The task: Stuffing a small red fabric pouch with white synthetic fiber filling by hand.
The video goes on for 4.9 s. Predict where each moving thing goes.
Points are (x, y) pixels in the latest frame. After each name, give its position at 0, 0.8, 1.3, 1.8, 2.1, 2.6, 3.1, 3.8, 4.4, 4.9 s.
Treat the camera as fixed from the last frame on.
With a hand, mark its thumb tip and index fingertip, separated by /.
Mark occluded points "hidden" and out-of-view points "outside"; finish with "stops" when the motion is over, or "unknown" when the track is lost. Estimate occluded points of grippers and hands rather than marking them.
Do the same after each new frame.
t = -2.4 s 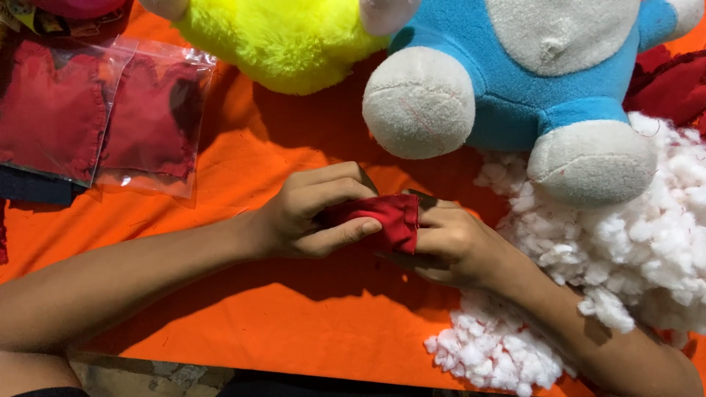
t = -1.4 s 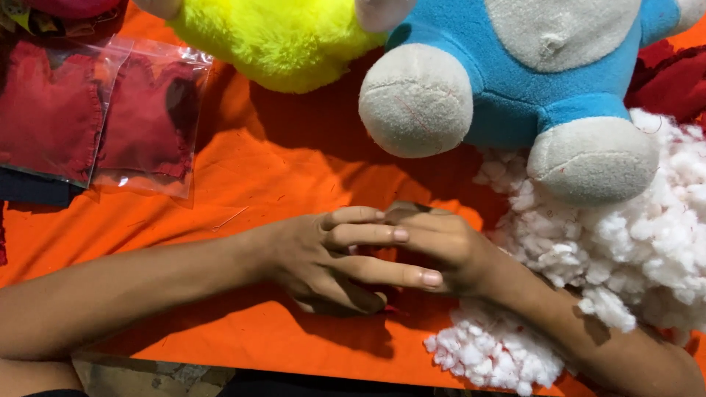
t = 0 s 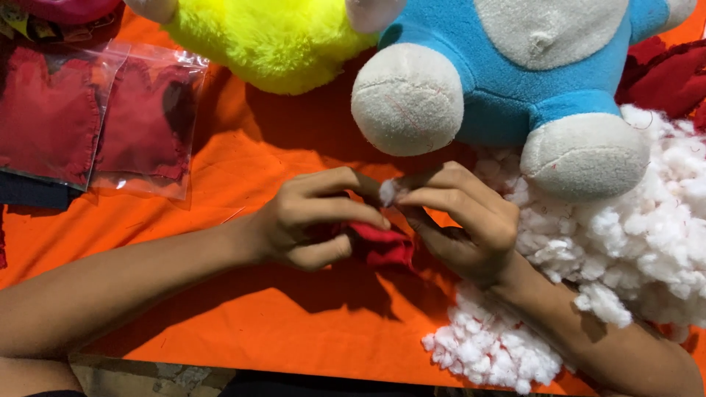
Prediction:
small red fabric pouch: (377, 243) (365, 214) (359, 217) (359, 223) (366, 224) (373, 211) (361, 242) (370, 232) (375, 240) (359, 263)
small white fiber tuft: (390, 192) (401, 210) (394, 221) (389, 221) hidden hidden hidden hidden hidden hidden
small white fiber tuft: hidden (363, 176) (357, 175) (372, 191) (369, 185) (364, 149) (380, 187) (379, 195) (386, 208) (402, 209)
left hand: (354, 230)/(385, 223) (350, 193)/(369, 186) (344, 192)/(361, 184) (365, 217)/(372, 201) (358, 206)/(375, 195) (390, 273)/(374, 153) (359, 257)/(384, 195) (366, 236)/(383, 208) (371, 249)/(385, 217) (356, 274)/(388, 228)
right hand: (401, 207)/(403, 193) (411, 217)/(409, 208) (400, 222)/(395, 213) (391, 235)/(391, 219) (364, 256)/(376, 227) (404, 211)/(433, 166) (392, 252)/(416, 216) (376, 244)/(402, 243) (376, 265)/(418, 252) (393, 212)/(381, 205)

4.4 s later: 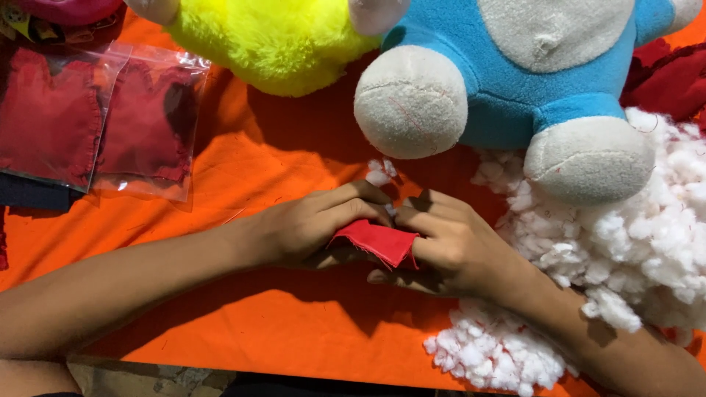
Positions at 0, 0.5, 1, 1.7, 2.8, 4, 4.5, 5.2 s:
small red fabric pouch: (377, 241) (362, 265) (368, 216) (361, 205) (362, 203) (365, 200) (367, 203) (369, 205)
small white fiber tuft: (389, 210) (405, 211) (424, 213) (414, 204) (405, 207) (406, 208) (413, 204) (399, 206)
left hand: (374, 251)/(388, 219) (359, 276)/(391, 230) (354, 197)/(372, 202) (378, 233)/(376, 188) (368, 225)/(371, 208) (369, 217)/(364, 205) (373, 221)/(374, 202) (375, 228)/(375, 210)
right hand: (378, 267)/(420, 253) (396, 214)/(385, 207) (421, 220)/(441, 211) (423, 218)/(424, 204) (405, 216)/(411, 204) (401, 214)/(411, 208) (415, 214)/(422, 201) (395, 226)/(399, 208)

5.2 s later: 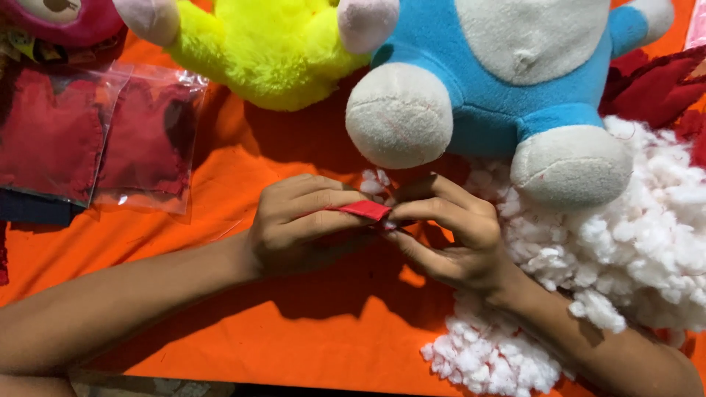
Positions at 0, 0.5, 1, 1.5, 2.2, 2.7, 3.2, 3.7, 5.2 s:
small red fabric pouch: (362, 213) (356, 235) (350, 232) (357, 244) (362, 218) (365, 230) (367, 230) (340, 177) (345, 221)
small white fiber tuft: (374, 181) (374, 181) (374, 181) (374, 181) (374, 181) (374, 181) (374, 181) hidden (380, 232)
left hand: (367, 235)/(367, 217) (346, 233)/(363, 211) (339, 240)/(366, 216) (354, 253)/(378, 226) (356, 215)/(357, 204) (374, 229)/(372, 222) (365, 220)/(375, 212) (329, 177)/(321, 144) (329, 243)/(383, 199)
right hand: (387, 232)/(391, 214) (386, 238)/(380, 219) (387, 232)/(382, 213) (411, 242)/(377, 229) (371, 250)/(378, 224) (382, 246)/(399, 254) (372, 261)/(395, 253) (396, 214)/(404, 205) (391, 250)/(380, 232)

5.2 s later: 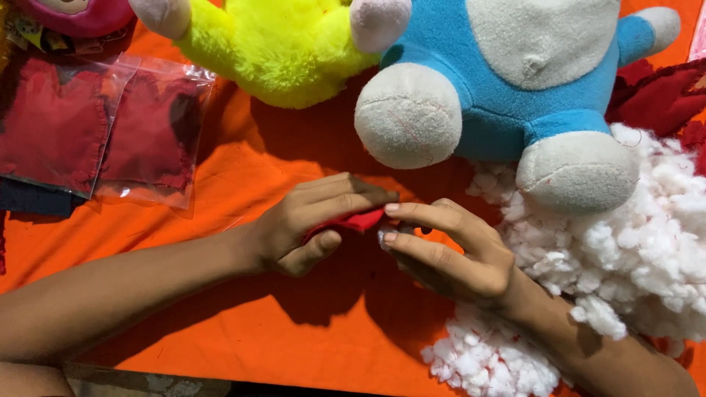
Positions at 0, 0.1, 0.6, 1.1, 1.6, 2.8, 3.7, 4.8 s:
small red fabric pouch: (351, 223) (352, 229) (361, 228) (358, 236) (357, 248) (358, 263) (366, 277) (369, 226)
small white fiber tuft: (386, 235) (387, 237) (394, 244) (401, 251) (408, 258) (400, 232) hidden (425, 244)
left hand: (335, 243)/(390, 202) (334, 251)/(384, 216) (340, 237)/(385, 206) (371, 261)/(384, 217) (360, 270)/(390, 223) (355, 237)/(362, 232) (366, 255)/(368, 247) (358, 238)/(375, 207)
right hand: (397, 252)/(386, 235) (398, 256)/(387, 237) (391, 273)/(388, 254) (420, 248)/(419, 234) (396, 258)/(392, 227) (397, 253)/(383, 239) (380, 269)/(378, 250) (394, 244)/(403, 223)

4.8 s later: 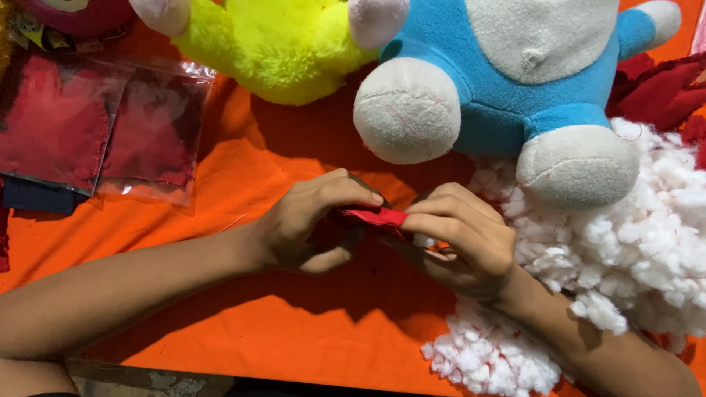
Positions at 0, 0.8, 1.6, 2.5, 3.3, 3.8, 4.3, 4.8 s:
small white fiber tuft: (424, 239) hidden hidden hidden (407, 223) (407, 220) hidden hidden
left hand: (357, 234)/(374, 202) (368, 232)/(374, 206) (373, 237)/(381, 207) (361, 217)/(371, 193) (362, 215)/(371, 199) (362, 217)/(373, 197) (367, 224)/(376, 204) (365, 218)/(372, 200)
right hand: (393, 239)/(402, 218) (395, 222)/(403, 237) (385, 243)/(410, 250) (441, 251)/(402, 210) (410, 225)/(413, 223) (414, 230)/(410, 217) (388, 239)/(393, 231) (388, 226)/(395, 228)

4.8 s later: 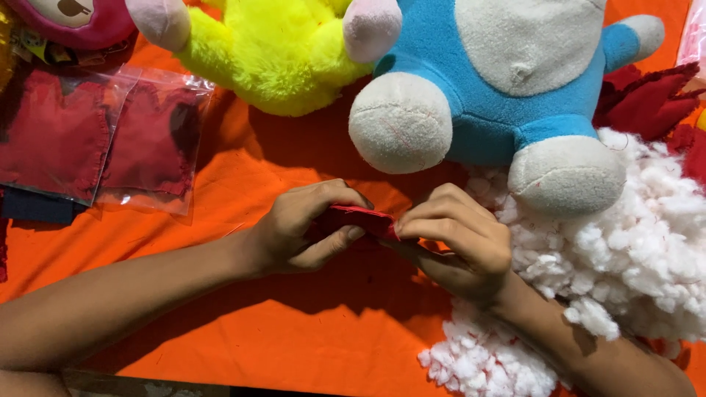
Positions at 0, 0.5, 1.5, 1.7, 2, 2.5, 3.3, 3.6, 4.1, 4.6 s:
small red fabric pouch: (362, 223) (363, 230) (360, 218) (358, 222) (359, 229) (363, 250) (367, 240) (354, 219) (354, 219) (347, 226)
left hand: (362, 227)/(369, 209) (356, 235)/(364, 211) (356, 222)/(360, 197) (363, 234)/(365, 204) (364, 235)/(373, 219) (367, 223)/(375, 223) (363, 225)/(372, 226) (329, 182)/(344, 190) (333, 186)/(344, 191) (354, 236)/(339, 209)
right hand: (385, 235)/(392, 236) (378, 260)/(392, 233) (385, 246)/(391, 217) (384, 248)/(383, 218) (391, 258)/(389, 238) (369, 275)/(379, 260) (376, 267)/(384, 262) (415, 227)/(418, 199) (460, 230)/(454, 206) (398, 234)/(410, 218)

